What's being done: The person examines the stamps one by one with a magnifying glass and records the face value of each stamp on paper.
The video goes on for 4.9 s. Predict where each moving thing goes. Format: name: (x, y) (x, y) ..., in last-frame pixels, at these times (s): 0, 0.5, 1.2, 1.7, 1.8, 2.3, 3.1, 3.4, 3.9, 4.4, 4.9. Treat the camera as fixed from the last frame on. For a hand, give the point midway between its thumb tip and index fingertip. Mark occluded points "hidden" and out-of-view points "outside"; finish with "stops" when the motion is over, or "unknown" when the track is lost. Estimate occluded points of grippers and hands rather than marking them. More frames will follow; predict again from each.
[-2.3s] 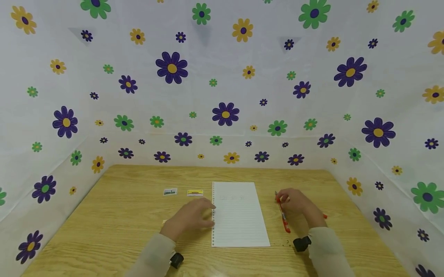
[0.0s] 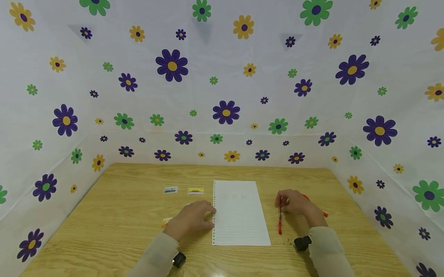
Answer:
red pen: (280, 215) (279, 198) (276, 186) (264, 188) (261, 188) (249, 187) (242, 192) stops
right hand: (280, 206) (273, 196) (267, 193) (256, 193) (253, 192) (239, 192) (230, 196) (229, 197) (229, 199) stops

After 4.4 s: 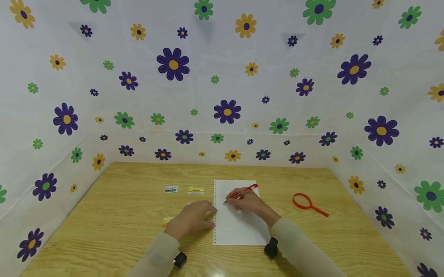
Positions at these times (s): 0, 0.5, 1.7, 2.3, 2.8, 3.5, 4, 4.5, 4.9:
red pen: (241, 193) (241, 195) (243, 192) (251, 191) (266, 196) (278, 203) (278, 205) (279, 208) (277, 208)
right hand: (229, 199) (230, 201) (232, 198) (238, 195) (257, 193) (274, 192) stops

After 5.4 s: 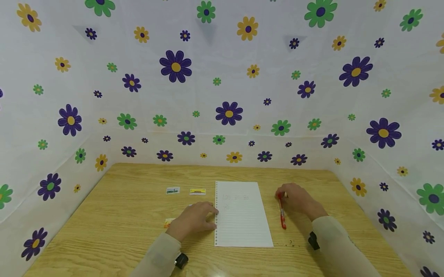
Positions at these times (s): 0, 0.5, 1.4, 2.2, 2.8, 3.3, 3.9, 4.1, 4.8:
right hand: (278, 197) (278, 197) (279, 193) (293, 196) (299, 198) (307, 201) (308, 202) (309, 204) (311, 206)

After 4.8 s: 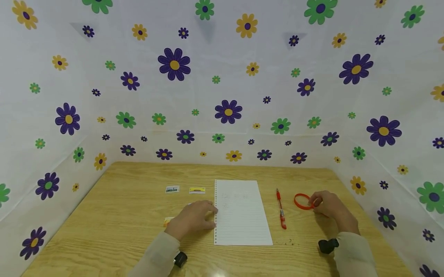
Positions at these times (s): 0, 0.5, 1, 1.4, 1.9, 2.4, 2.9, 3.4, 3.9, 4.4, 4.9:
red magnifying glass: (311, 205) (311, 206) (306, 201) (301, 198) (289, 193) (271, 189) (256, 186) (244, 183) (233, 184) (221, 185) (215, 186)
left hand: (218, 217) (218, 216) (218, 216) (217, 217) (209, 202) (197, 188) stops
right hand: (311, 205) (312, 204) (305, 199) (300, 196) (289, 193) (271, 188) (257, 186) (245, 184) (234, 184) (223, 184) (217, 185)

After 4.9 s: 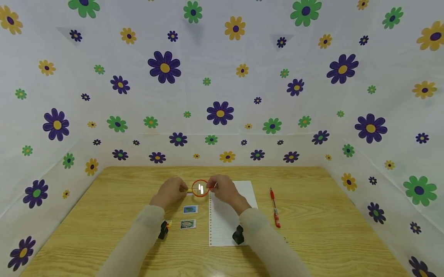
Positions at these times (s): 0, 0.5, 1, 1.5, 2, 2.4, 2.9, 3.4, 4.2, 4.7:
red magnifying glass: (209, 188) (206, 190) (205, 190) (205, 191) (206, 191) (207, 190) (209, 188) (224, 185) (251, 183) (268, 185)
right hand: (211, 187) (209, 189) (208, 189) (209, 189) (209, 189) (209, 188) (211, 188) (225, 185) (252, 183) (269, 184)

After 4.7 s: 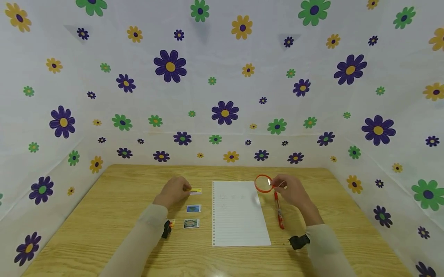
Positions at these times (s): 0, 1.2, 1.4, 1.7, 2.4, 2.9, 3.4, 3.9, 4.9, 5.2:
red magnifying glass: (272, 185) (297, 191) (301, 192) (305, 196) (309, 200) (311, 203) stops
right hand: (273, 185) (297, 191) (300, 192) (304, 194) (309, 198) (311, 201) (311, 202) (312, 204) (312, 203) (310, 197)

